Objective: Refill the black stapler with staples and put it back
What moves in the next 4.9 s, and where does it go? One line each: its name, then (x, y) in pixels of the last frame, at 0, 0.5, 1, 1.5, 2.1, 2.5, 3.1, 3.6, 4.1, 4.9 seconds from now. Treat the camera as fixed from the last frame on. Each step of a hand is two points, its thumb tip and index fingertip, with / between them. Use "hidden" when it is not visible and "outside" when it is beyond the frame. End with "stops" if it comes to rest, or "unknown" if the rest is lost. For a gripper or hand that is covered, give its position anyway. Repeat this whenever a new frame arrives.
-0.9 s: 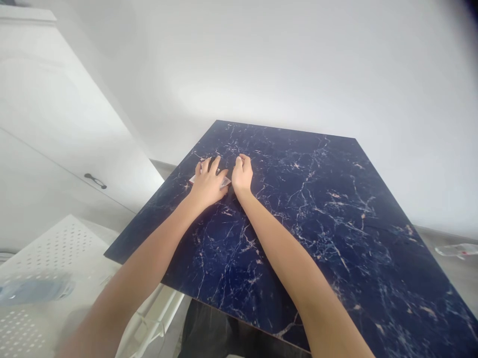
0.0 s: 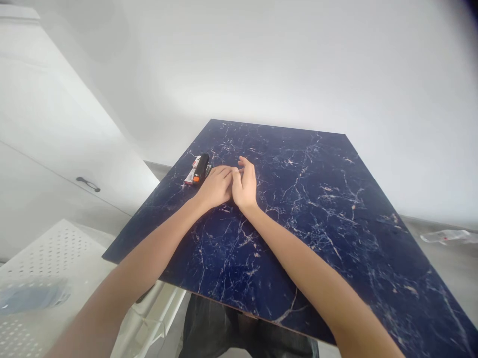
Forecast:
black stapler with orange button: (201, 169) (201, 169) (201, 169) (201, 169) (201, 169) (201, 169) (201, 169) (202, 166) (204, 165) (223, 170)
red and white staple box: (219, 177) (217, 175) (217, 175) (217, 175) (217, 175) (217, 175) (217, 175) (217, 175) (217, 175) (236, 181)
left hand: (233, 184)/(242, 175) (262, 194)/(262, 199) (268, 196)/(279, 172) (266, 195)/(270, 188) (266, 193)/(268, 191) (261, 190)/(267, 188) (175, 157)/(176, 153) (207, 172)/(201, 153) (208, 173)/(203, 153) (226, 179)/(224, 159)
right hand: (239, 170)/(241, 156) (265, 206)/(262, 185) (267, 198)/(271, 174) (266, 198)/(262, 184) (264, 205)/(262, 186) (266, 209)/(259, 191) (262, 212)/(257, 200) (261, 211)/(257, 201) (261, 211)/(255, 202) (265, 208)/(261, 193)

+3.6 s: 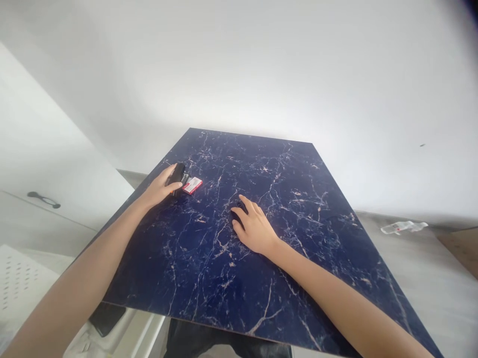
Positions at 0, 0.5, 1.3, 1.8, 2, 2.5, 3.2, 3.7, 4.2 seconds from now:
black stapler with orange button: (177, 177) (179, 176) (198, 180) (232, 200) (231, 204) (232, 205) (237, 205) stops
red and white staple box: (193, 185) (194, 186) (212, 191) (241, 217) (242, 220) stops
left hand: (182, 182)/(177, 164) (184, 183)/(178, 164) (202, 189)/(200, 169) (231, 210)/(237, 193) (228, 210)/(231, 199) (214, 200)/(221, 202) (216, 202)/(226, 198) (223, 212)/(231, 202) (222, 212)/(230, 201)
right hand: (236, 220)/(233, 210) (236, 220)/(231, 211) (240, 217)/(236, 202) (253, 211)/(246, 194) (250, 210)/(245, 197) (250, 209)/(247, 206) (261, 210)/(257, 198) (259, 221)/(253, 218) (260, 221)/(256, 219)

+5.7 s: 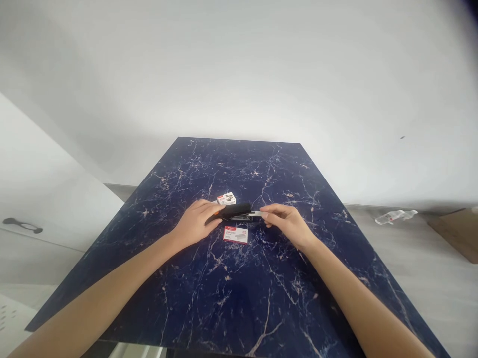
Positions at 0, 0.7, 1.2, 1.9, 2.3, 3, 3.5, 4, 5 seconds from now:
left hand: (219, 218)/(224, 207) (218, 214)/(224, 203) (217, 213)/(222, 202) (217, 213)/(223, 200) (232, 229)/(237, 225) (218, 212)/(219, 203) (218, 213)/(221, 204) (218, 213)/(221, 203) (230, 230)/(236, 224)
right hand: (262, 215)/(259, 212) (262, 214)/(260, 210) (258, 209)/(256, 204) (261, 210)/(254, 209) (245, 229)/(235, 228) (267, 209)/(264, 206) (263, 215)/(259, 214) (265, 211)/(261, 210) (257, 218)/(251, 216)

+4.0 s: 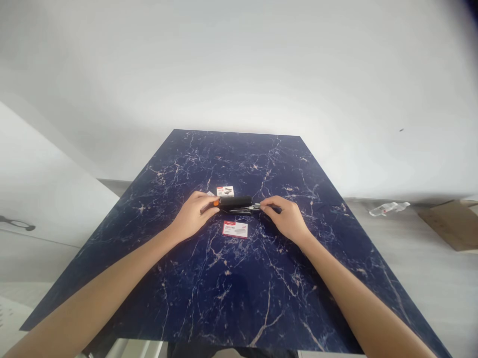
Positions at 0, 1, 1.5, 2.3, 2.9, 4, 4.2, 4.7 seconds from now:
black stapler with orange button: (235, 204) (235, 205) (236, 205) (234, 205) (250, 210) (263, 219) (253, 219) (248, 219)
red and white staple box: (235, 229) (235, 229) (235, 229) (235, 229) (252, 242) (234, 231) (237, 232) (238, 239)
red and white staple box: (210, 194) (210, 194) (210, 194) (210, 194) (210, 194) (210, 194) (210, 194) (208, 204)
left hand: (216, 208)/(219, 198) (230, 225)/(235, 219) (223, 218)/(231, 214) (216, 212)/(220, 199) (238, 240)/(244, 219) (239, 245)/(236, 231) (240, 247)/(241, 227) (208, 215)/(212, 206)
right hand: (265, 205)/(261, 204) (256, 212)/(251, 211) (259, 209)/(254, 209) (266, 212)/(262, 202) (257, 207)/(264, 187) (264, 222)/(264, 194) (254, 221)/(256, 194) (251, 213)/(250, 200)

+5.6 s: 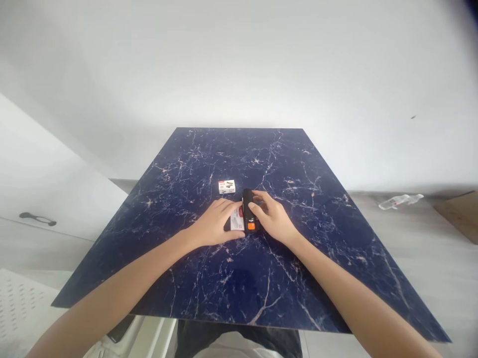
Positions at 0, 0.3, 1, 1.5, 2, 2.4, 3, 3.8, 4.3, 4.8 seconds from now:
black stapler with orange button: (249, 210) (248, 210) (248, 208) (298, 179) (339, 176) (339, 183) (339, 183) (339, 183) (339, 183) (331, 183)
red and white staple box: (237, 227) (237, 227) (238, 231) (291, 197) (310, 196) (324, 195) (324, 195) (324, 195) (324, 195) (315, 196)
red and white staple box: (237, 217) (236, 219) (236, 218) (289, 189) (322, 184) (326, 189) (326, 189) (326, 189) (326, 189) (317, 187)
small white box with stapler picture: (227, 186) (229, 188) (237, 197) (288, 176) (324, 175) (317, 176) stops
left hand: (242, 228)/(244, 203) (224, 187)/(230, 184) (235, 238)/(242, 197) (292, 207)/(294, 171) (329, 200)/(325, 165) (270, 192)/(277, 176) (232, 202)/(236, 201) (232, 202)/(236, 201) (228, 206)/(232, 204) (227, 207)/(231, 210)
right hand: (251, 203)/(250, 193) (252, 203)/(249, 195) (247, 215)/(248, 195) (298, 188)/(301, 170) (333, 178)/(344, 167) (275, 179)/(266, 169) (236, 197)/(229, 192) (236, 197)/(229, 192) (259, 174)/(256, 167) (322, 174)/(320, 166)

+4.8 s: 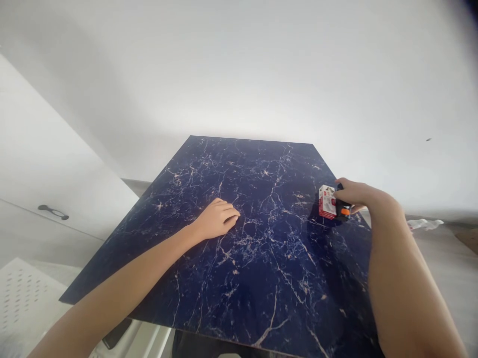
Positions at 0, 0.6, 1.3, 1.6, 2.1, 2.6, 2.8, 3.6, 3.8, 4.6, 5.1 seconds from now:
black stapler with orange button: (342, 201) (250, 190) (206, 188) (205, 189) (204, 188) (195, 184) stops
red and white staple box: (326, 213) (237, 202) hidden hidden hidden hidden hidden hidden hidden hidden hidden
red and white staple box: (328, 204) (238, 193) (191, 193) (190, 193) hidden hidden hidden hidden hidden (182, 182) (177, 178)
small white box with stapler picture: (326, 192) (240, 180) (198, 179) (198, 178) (199, 178) (203, 174) (203, 174) (203, 174) (203, 174) hidden hidden
left hand: (236, 216)/(239, 220) (227, 204)/(233, 199) (201, 199)/(203, 183) (200, 200)/(203, 182) (204, 200)/(206, 179) (185, 189)/(189, 178) (184, 190)/(190, 177) (189, 188)/(191, 178) (189, 188)/(191, 178) (179, 186)/(186, 180) (180, 178)/(177, 174)
right hand: (332, 191)/(330, 183) (247, 184)/(248, 173) (222, 177)/(217, 170) (219, 185)/(209, 174) (222, 183)/(214, 176) (222, 185)/(215, 182) (220, 188)/(209, 183) (235, 173)/(230, 169) (226, 170)/(222, 174) (217, 182)/(212, 174) (218, 181)/(214, 176)

